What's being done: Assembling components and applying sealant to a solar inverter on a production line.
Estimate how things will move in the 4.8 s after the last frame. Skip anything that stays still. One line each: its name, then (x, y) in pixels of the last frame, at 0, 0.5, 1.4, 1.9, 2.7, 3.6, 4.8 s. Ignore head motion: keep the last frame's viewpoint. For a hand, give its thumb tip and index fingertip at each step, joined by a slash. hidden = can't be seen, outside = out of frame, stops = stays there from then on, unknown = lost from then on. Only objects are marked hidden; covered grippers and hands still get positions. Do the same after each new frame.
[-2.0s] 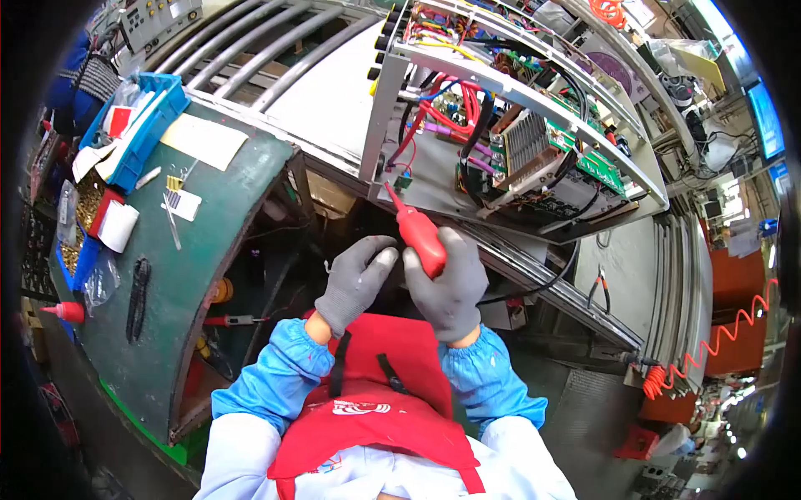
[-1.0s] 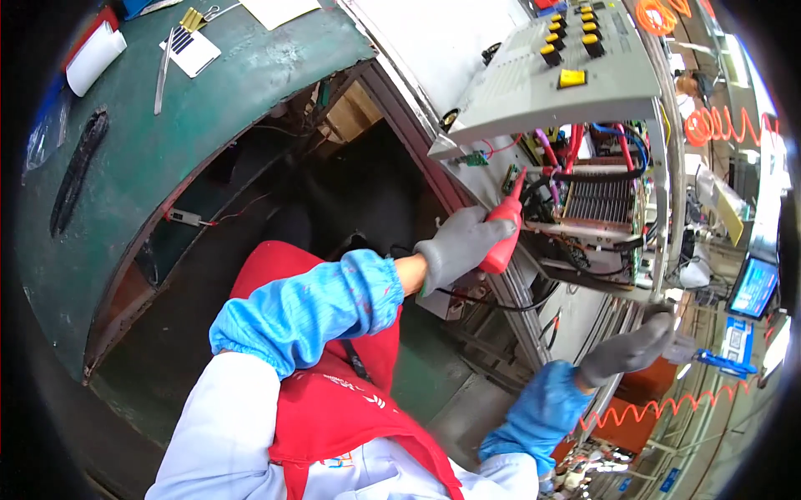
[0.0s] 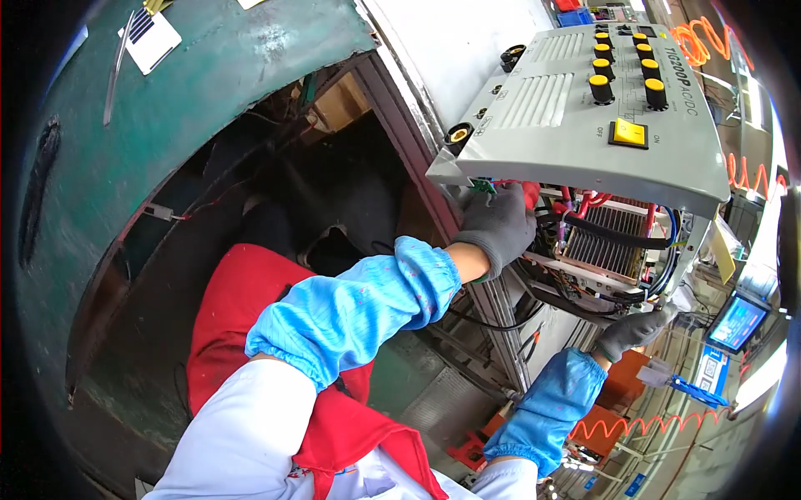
red sealant squeeze bottle: (528, 196) (527, 188) (529, 187) (529, 188) (530, 188) (468, 231) (485, 219)
left hand: (526, 212)/(512, 201) (532, 210)/(520, 200) (536, 195)/(517, 176) (534, 196)/(514, 178) (534, 196)/(520, 187) (467, 249)/(453, 213) (483, 229)/(471, 210)
right hand: (661, 308)/(664, 297) (659, 307)/(673, 303) (660, 306)/(676, 304) (661, 310)/(678, 308) (662, 311)/(679, 307) (663, 302)/(668, 285) (659, 301)/(667, 293)

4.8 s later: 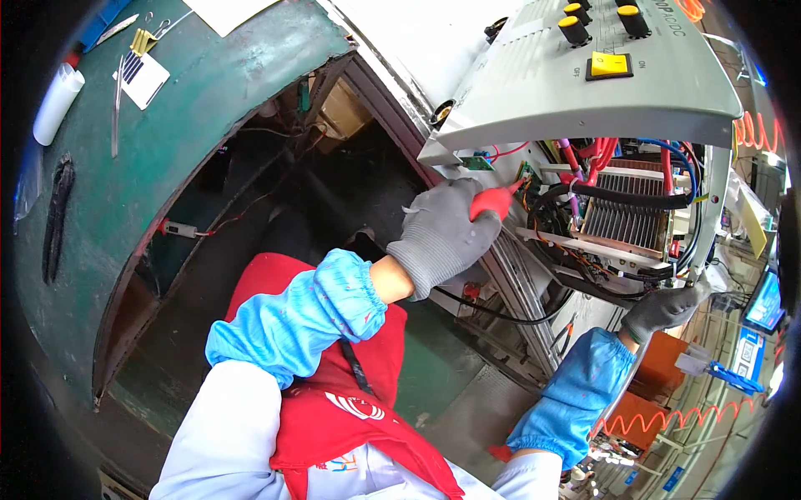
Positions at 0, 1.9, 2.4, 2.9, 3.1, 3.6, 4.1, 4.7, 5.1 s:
red sealant squeeze bottle: (493, 203) (485, 249) (469, 310) (482, 346) (515, 366) (572, 321) (557, 318) (630, 340) (664, 278)
open metal inverter chassis: (601, 162) (592, 167) (584, 174) (584, 174) (584, 174) (606, 171) (611, 184) (624, 138) (607, 109)
left hand: (491, 213)/(478, 195) (480, 262)/(475, 226) (465, 334)/(465, 302) (472, 365)/(455, 356) (622, 309)/(662, 310) (671, 216)/(687, 186) (669, 249)/(690, 218) (739, 134)/(725, 100) (714, 100)/(698, 69)
right hand: (690, 279)/(699, 269) (699, 278)/(698, 254) (678, 303)/(693, 281) (465, 371)/(495, 334) (508, 393)/(509, 351) (570, 321)/(569, 310) (556, 325)/(553, 306) (625, 346)/(624, 323) (653, 298)/(672, 268)

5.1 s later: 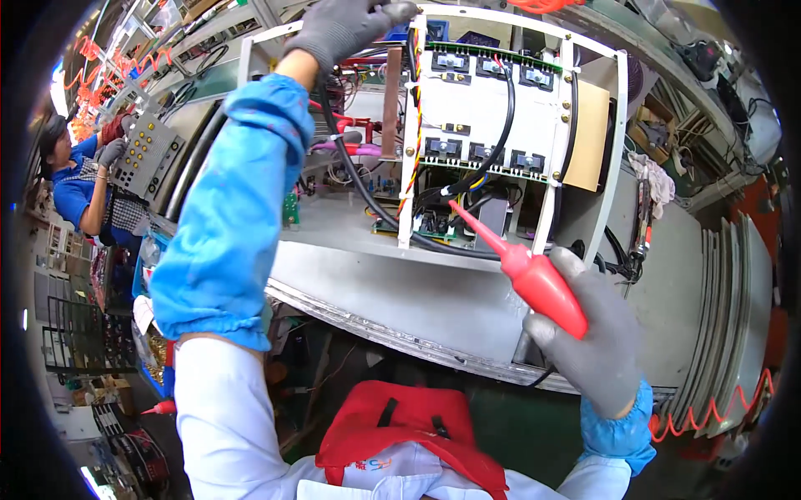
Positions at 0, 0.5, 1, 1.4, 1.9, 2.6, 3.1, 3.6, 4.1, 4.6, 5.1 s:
red sealant squeeze bottle: (544, 287) (514, 272) (482, 251) (477, 250) (475, 244) (469, 245) (465, 243) (468, 243) (458, 239) (459, 231) (459, 227)
open metal inverter chassis: (438, 137) (433, 159) (439, 166) (433, 165) (430, 167) (424, 167) (425, 167) (424, 160) (429, 157) stops
left hand: (413, 8)/(381, 14) (408, 28)/(382, 24) stops
right hand: (533, 327)/(558, 260) (525, 304)/(543, 253) (481, 281)/(504, 233) (476, 275)/(497, 235) (477, 270)/(494, 225) (471, 271)/(487, 225) (466, 271)/(484, 225) (464, 268)/(489, 225) (457, 262)/(477, 222) (459, 247)/(477, 216) (458, 240)/(477, 213)

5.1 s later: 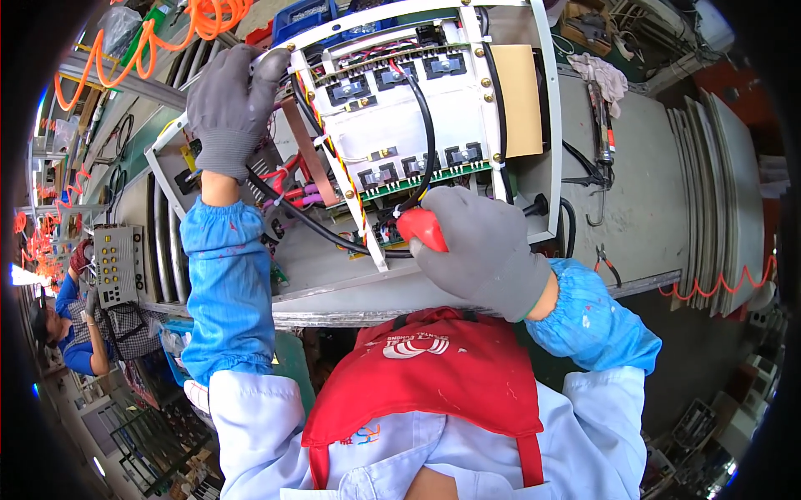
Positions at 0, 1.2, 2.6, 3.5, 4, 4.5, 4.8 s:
red sealant squeeze bottle: (421, 229) (430, 212) (465, 245) (454, 233) (463, 237) (449, 237) (453, 234)
right hand: (424, 239)/(431, 211) (429, 227)/(439, 193) (469, 264)/(478, 227) (459, 250)/(468, 215) (466, 255)/(475, 217) (456, 256)/(460, 218) (456, 252)/(462, 214)

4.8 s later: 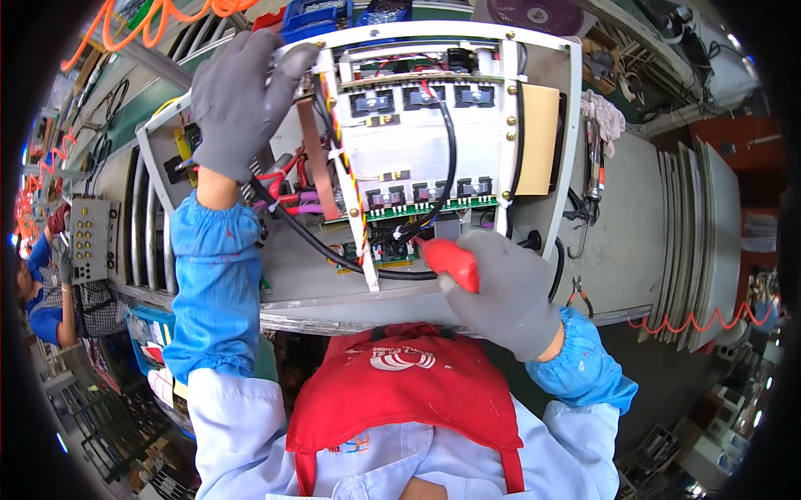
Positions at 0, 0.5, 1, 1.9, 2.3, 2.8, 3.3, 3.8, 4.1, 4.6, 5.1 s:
red sealant squeeze bottle: (451, 262) (535, 286) (579, 300) (611, 267) (610, 287) (538, 352) (412, 274) (424, 256) (425, 249) stops
open metal inverter chassis: (373, 160) (348, 174) (378, 158) (361, 166) (368, 164) (356, 160) (347, 159) (340, 149) stops
left hand: (314, 53)/(278, 48) (316, 42)/(273, 53) (317, 48)/(278, 45) (281, 48)/(260, 50) (304, 43)/(273, 41) (326, 32)/(302, 37) (337, 35)/(312, 34) (343, 41)/(330, 32) (339, 43)/(322, 37) stops
right hand: (451, 280)/(462, 244) (546, 310)/(571, 267) (592, 324)/(609, 287) (639, 275)/(607, 252) (638, 300)/(609, 272) (545, 380)/(571, 344) (411, 285)/(427, 260) (417, 263)/(427, 233) (414, 257)/(428, 227) stops

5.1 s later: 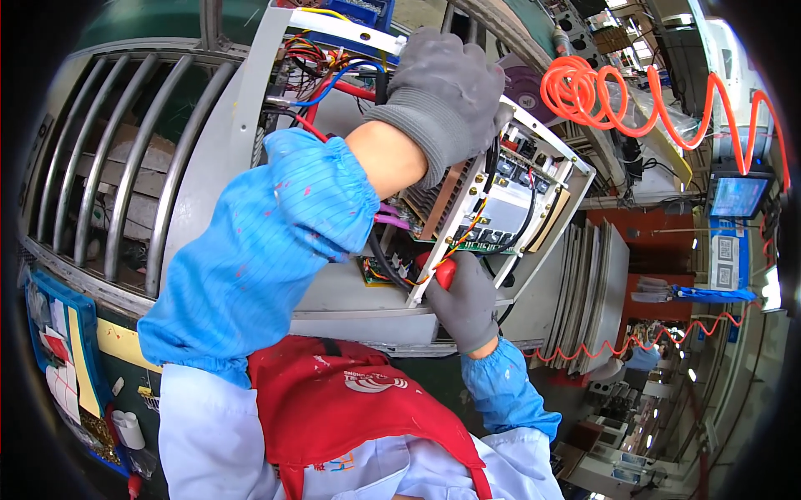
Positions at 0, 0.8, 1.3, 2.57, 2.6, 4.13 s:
red sealant squeeze bottle: (443, 272) (446, 270) (444, 269) (446, 267) (446, 268) (514, 309)
open metal inverter chassis: (438, 177) (434, 176) (428, 174) (434, 177) (435, 176) (438, 198)
left hand: (500, 104)/(472, 80) (500, 106)/(478, 84) (496, 107)/(468, 84) (499, 105)/(476, 82) (497, 105)/(476, 81) (473, 79)/(439, 52)
right hand: (431, 276)/(449, 256) (435, 274)/(452, 265) (436, 275)/(450, 261) (435, 273)/(452, 260) (435, 273)/(452, 259) (517, 312)/(512, 308)

